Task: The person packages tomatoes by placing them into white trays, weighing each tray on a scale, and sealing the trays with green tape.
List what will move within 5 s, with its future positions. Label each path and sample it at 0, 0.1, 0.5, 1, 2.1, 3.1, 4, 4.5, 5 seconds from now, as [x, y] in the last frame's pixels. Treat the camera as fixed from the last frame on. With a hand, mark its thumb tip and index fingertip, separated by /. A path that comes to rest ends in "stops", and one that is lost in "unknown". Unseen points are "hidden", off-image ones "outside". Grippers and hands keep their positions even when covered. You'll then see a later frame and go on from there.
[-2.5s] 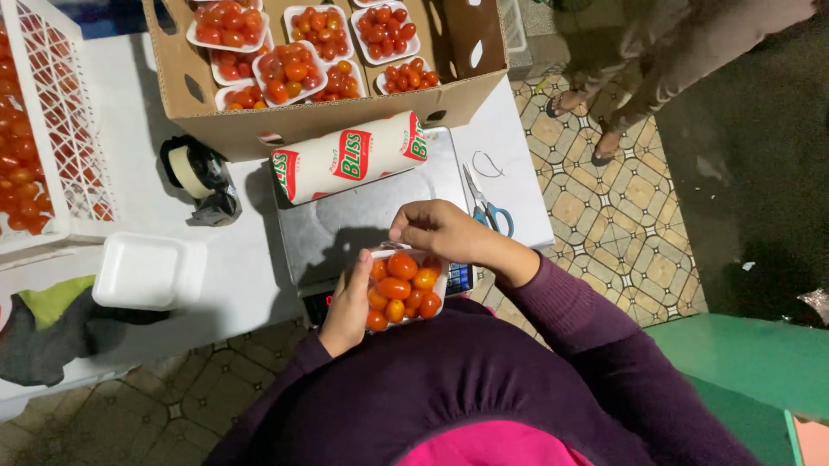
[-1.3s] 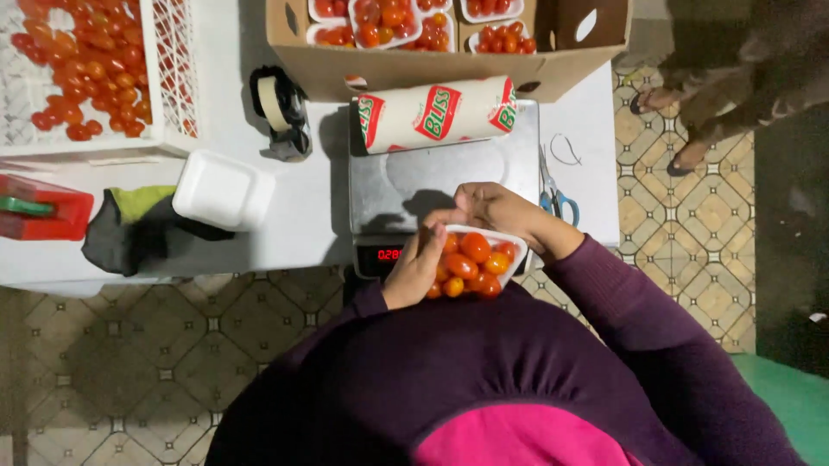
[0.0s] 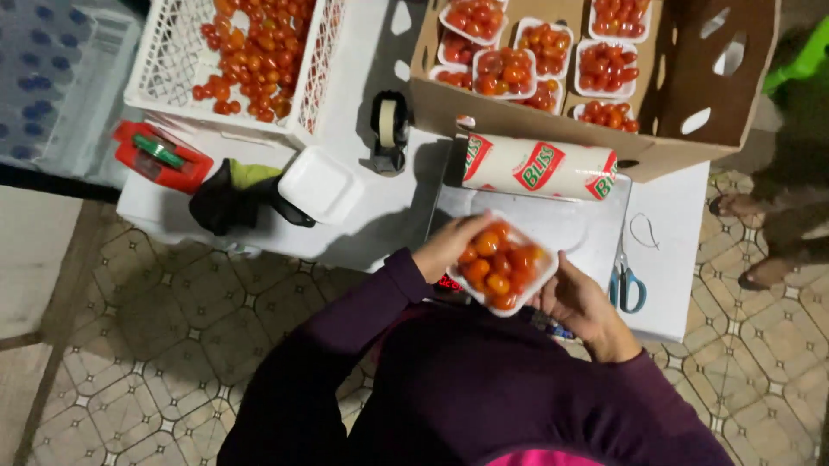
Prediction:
white tray of cherry tomatoes: [501, 264] [507, 245] [532, 288] [533, 301] [539, 306] [528, 309] stops
left hand: [501, 213]/[506, 223] [478, 207]/[486, 208] [486, 248]/[516, 258] [499, 269]/[517, 270] [532, 265]/[542, 268] [535, 244]/[531, 249] [526, 247]/[522, 252] [536, 277]/[535, 276] [527, 281]/[523, 273]
right hand: [557, 232]/[530, 280] [580, 236]/[541, 237] [569, 252]/[549, 253] [570, 267]/[559, 262] [577, 252]/[577, 260] [550, 257]/[545, 262] [576, 252]/[569, 258] stops

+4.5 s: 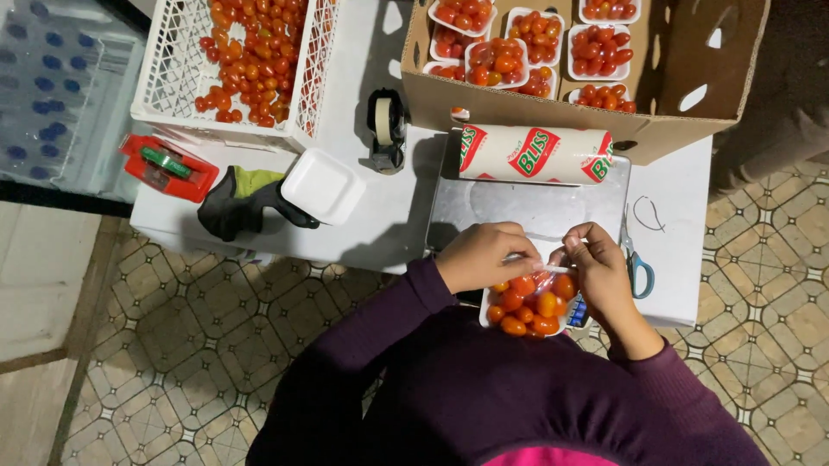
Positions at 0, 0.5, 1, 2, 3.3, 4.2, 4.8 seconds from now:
left hand: [534, 263]/[533, 262] [525, 267]/[521, 260] [531, 261]/[525, 262] [543, 283]/[523, 276] [538, 230]/[538, 238] [549, 236]/[539, 234] [548, 262]/[540, 272]
right hand: [569, 236]/[563, 241] [571, 237]/[566, 244] [570, 238]/[565, 244] [565, 237]/[564, 243] [565, 237]/[553, 242] [557, 237]/[556, 247] [556, 256]/[556, 261]

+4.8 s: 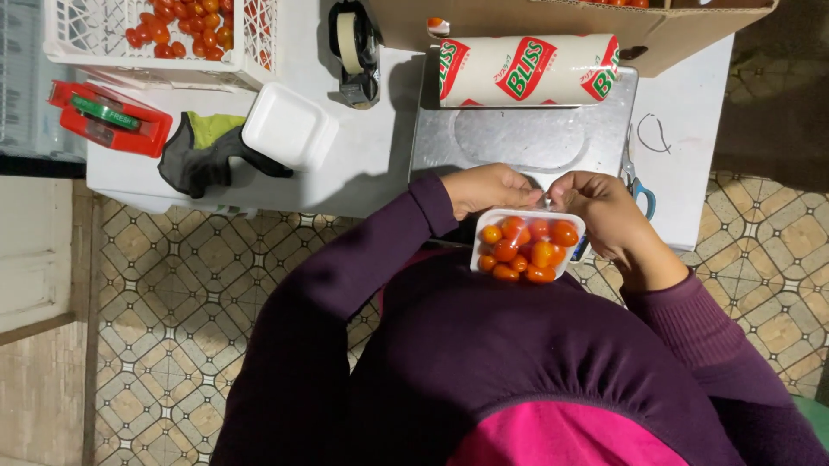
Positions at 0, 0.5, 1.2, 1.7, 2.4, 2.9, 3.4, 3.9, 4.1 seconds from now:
white tray of cherry tomatoes: [526, 246] [526, 246] [524, 238] [485, 208] [490, 134] stops
Bliss cling film roll: [527, 69] [527, 69] [527, 69] [530, 68] [747, 89] [695, 90] [649, 107] stops
left hand: [543, 196]/[534, 208] [524, 218]/[526, 225] [517, 228]/[526, 229] [462, 220]/[477, 187] [491, 135]/[449, 116] [358, 152]/[352, 146] [328, 165]/[321, 153] [348, 113]/[348, 90] [365, 106]/[368, 94]
right hand: [553, 189]/[552, 195] [550, 214]/[541, 214] [583, 201]/[546, 208] [616, 83]/[634, 65] [784, 109]/[785, 106] [742, 81]/[740, 63] [349, 84]/[367, 86] [346, 76]/[343, 87] [356, 125]/[355, 136]

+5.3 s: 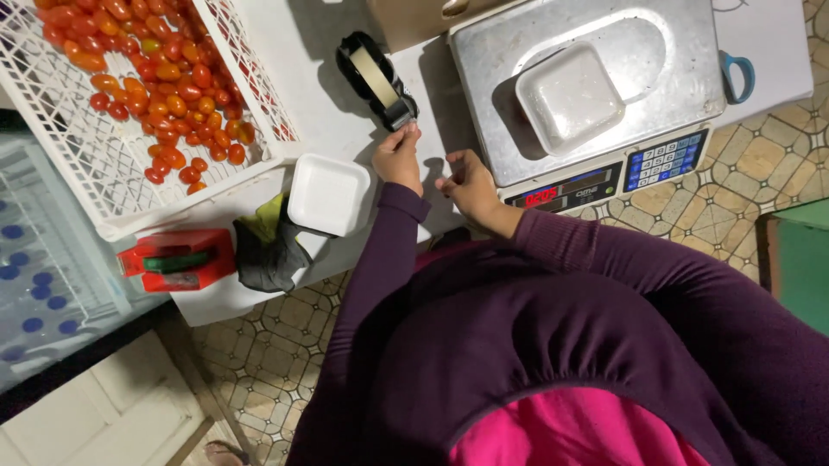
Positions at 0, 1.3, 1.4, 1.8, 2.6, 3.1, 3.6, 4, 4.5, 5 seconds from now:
left hand: [418, 125]/[411, 126] [577, 184]/[557, 136] [572, 184]/[552, 138] [548, 180]/[522, 142] [594, 144]/[558, 98] [398, 152]/[383, 123] [406, 124]/[402, 114] [401, 132]/[391, 126] [415, 129]/[415, 133] [444, 167]/[447, 138]
right hand: [439, 181]/[449, 162] [657, 96]/[619, 29] [652, 97]/[614, 31] [633, 108]/[606, 49] [669, 78]/[650, 48] [388, 111]/[407, 100] [420, 155]/[419, 162] [449, 190]/[447, 191] [446, 188]/[460, 169] [550, 134]/[561, 101]

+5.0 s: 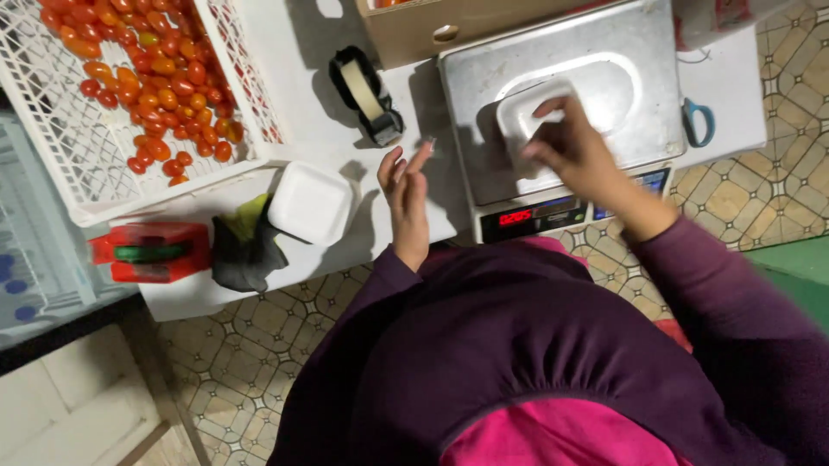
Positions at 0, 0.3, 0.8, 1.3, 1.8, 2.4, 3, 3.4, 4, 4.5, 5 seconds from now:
white tray of cherry tomatoes: [538, 120] [538, 120] [551, 123] [542, 128] [555, 126] [564, 149] [541, 128] [538, 121] [533, 107] stops
red tape dispenser with green tape: [152, 252] [152, 252] [152, 252] [152, 252] [152, 252] [152, 252] [152, 252] [158, 254] [96, 312] [333, 206] [744, 174]
left hand: [420, 174]/[426, 148] [520, 163]/[509, 125] [525, 152]/[502, 121] [481, 148]/[458, 133] [556, 122]/[514, 87] [534, 126]/[508, 104] [400, 182]/[409, 170] [172, 294]/[181, 295] [55, 341]/[40, 313] [262, 243]/[263, 212] [676, 104]/[685, 106]
right hand: [523, 153]/[534, 123] [608, 88]/[594, 55] [587, 80]/[567, 64] [576, 93]/[567, 90] [581, 97]/[575, 91] [593, 112]/[574, 90] [570, 71]/[560, 87] [556, 54]/[558, 51] [603, 47]/[623, 21] [483, 202]/[460, 65] [769, 223]/[802, 177]

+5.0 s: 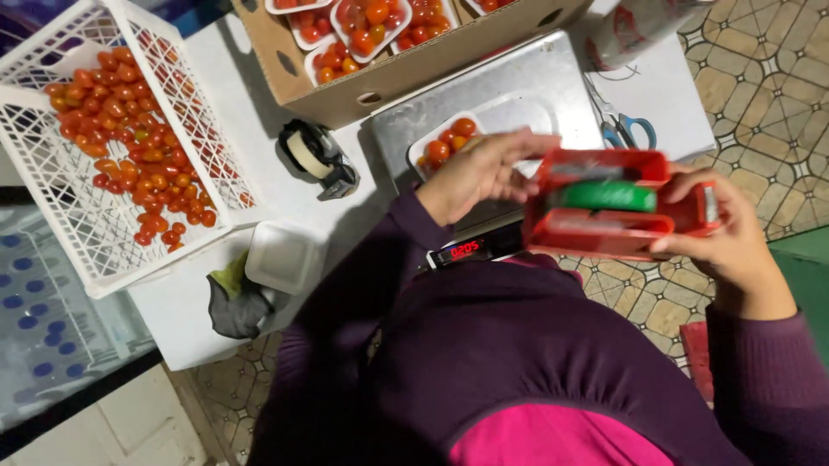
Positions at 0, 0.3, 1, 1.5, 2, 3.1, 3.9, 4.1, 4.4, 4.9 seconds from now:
red tape dispenser with green tape: [615, 203] [608, 114] [560, 94] [559, 93] [559, 93] [558, 98] [549, 103] stops
strip of green printed tape: hidden hidden hidden hidden hidden [614, 200] [601, 194] [595, 208] [534, 184] [452, 167]
left hand: [533, 150]/[552, 148] [516, 200]/[522, 177] [554, 121]/[539, 82] [552, 86]/[535, 57] [552, 82]/[529, 52] [562, 154]/[531, 68] [595, 149]/[583, 152] [579, 166]/[571, 163] [505, 151]/[505, 142] [439, 133]/[430, 127]
right hand: [651, 246]/[670, 200] [611, 161]/[655, 151] [630, 122]/[616, 121] [590, 134]/[591, 128] [572, 119]/[574, 128] [647, 253]/[653, 267] [614, 243]/[616, 244] [617, 252]/[621, 253] [562, 240]/[564, 244] [474, 220]/[475, 227]

